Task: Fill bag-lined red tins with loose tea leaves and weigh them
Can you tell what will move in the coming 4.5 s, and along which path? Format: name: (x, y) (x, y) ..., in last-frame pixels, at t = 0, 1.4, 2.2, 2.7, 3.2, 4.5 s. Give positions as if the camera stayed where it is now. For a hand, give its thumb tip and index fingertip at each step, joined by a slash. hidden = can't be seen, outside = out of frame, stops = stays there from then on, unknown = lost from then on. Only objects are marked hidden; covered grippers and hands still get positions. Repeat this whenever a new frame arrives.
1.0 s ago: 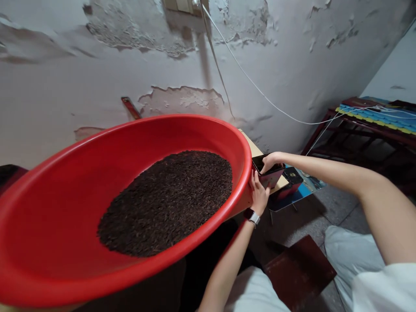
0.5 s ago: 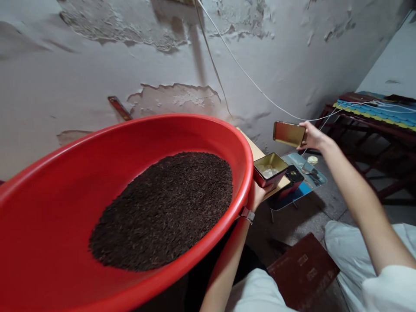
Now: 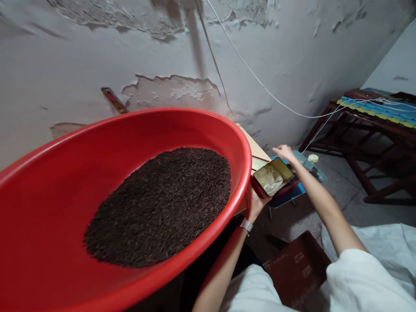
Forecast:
clear plastic liner bag: (272, 182) (273, 164) (279, 165) (277, 164) stops

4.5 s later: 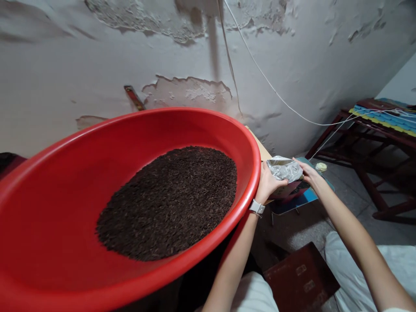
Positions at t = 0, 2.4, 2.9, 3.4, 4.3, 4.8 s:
red tea tin: (286, 183) hidden (148, 150) (155, 149) (175, 152) (165, 154)
clear plastic liner bag: (285, 170) hidden (140, 129) (155, 140) (176, 146) (165, 137)

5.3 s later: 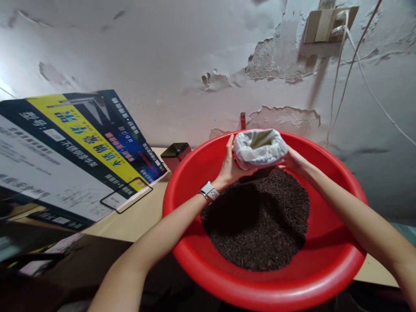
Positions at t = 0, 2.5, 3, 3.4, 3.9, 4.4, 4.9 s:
red tea tin: (259, 160) (241, 171) stops
clear plastic liner bag: (260, 148) (241, 159) stops
left hand: (256, 171)/(234, 135) (254, 206)/(251, 205) (243, 160)/(249, 160) unknown
right hand: (276, 145)/(274, 154) (255, 211)/(260, 205) (261, 214)/(261, 209) (257, 218)/(255, 201) (260, 191)/(265, 188) (257, 199)/(257, 191) (251, 204)/(255, 198)

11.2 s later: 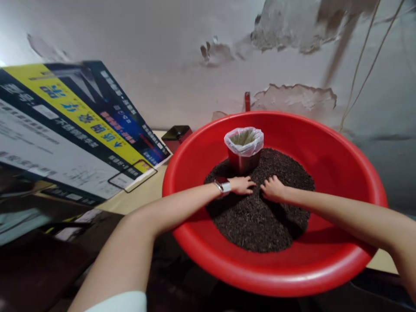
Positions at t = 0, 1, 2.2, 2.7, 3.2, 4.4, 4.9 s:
left hand: (253, 192)/(255, 185) (253, 183)/(255, 179) (254, 187)/(256, 184) (254, 187)/(256, 184) (254, 190)/(257, 187) stops

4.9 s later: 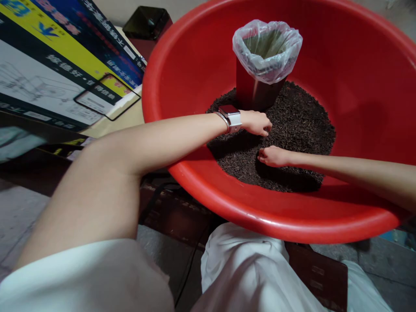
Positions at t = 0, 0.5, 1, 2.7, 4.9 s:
handful of tea leaves: hidden hidden (256, 172) (264, 160) (274, 35)
left hand: (266, 137)/(270, 135) (270, 136)/(274, 133) (268, 134)/(272, 132) (276, 121)/(279, 119) outside/(287, 2)
right hand: (258, 158)/(261, 161) (249, 161)/(244, 174) (246, 160)/(241, 174) (251, 140)/(259, 154) outside

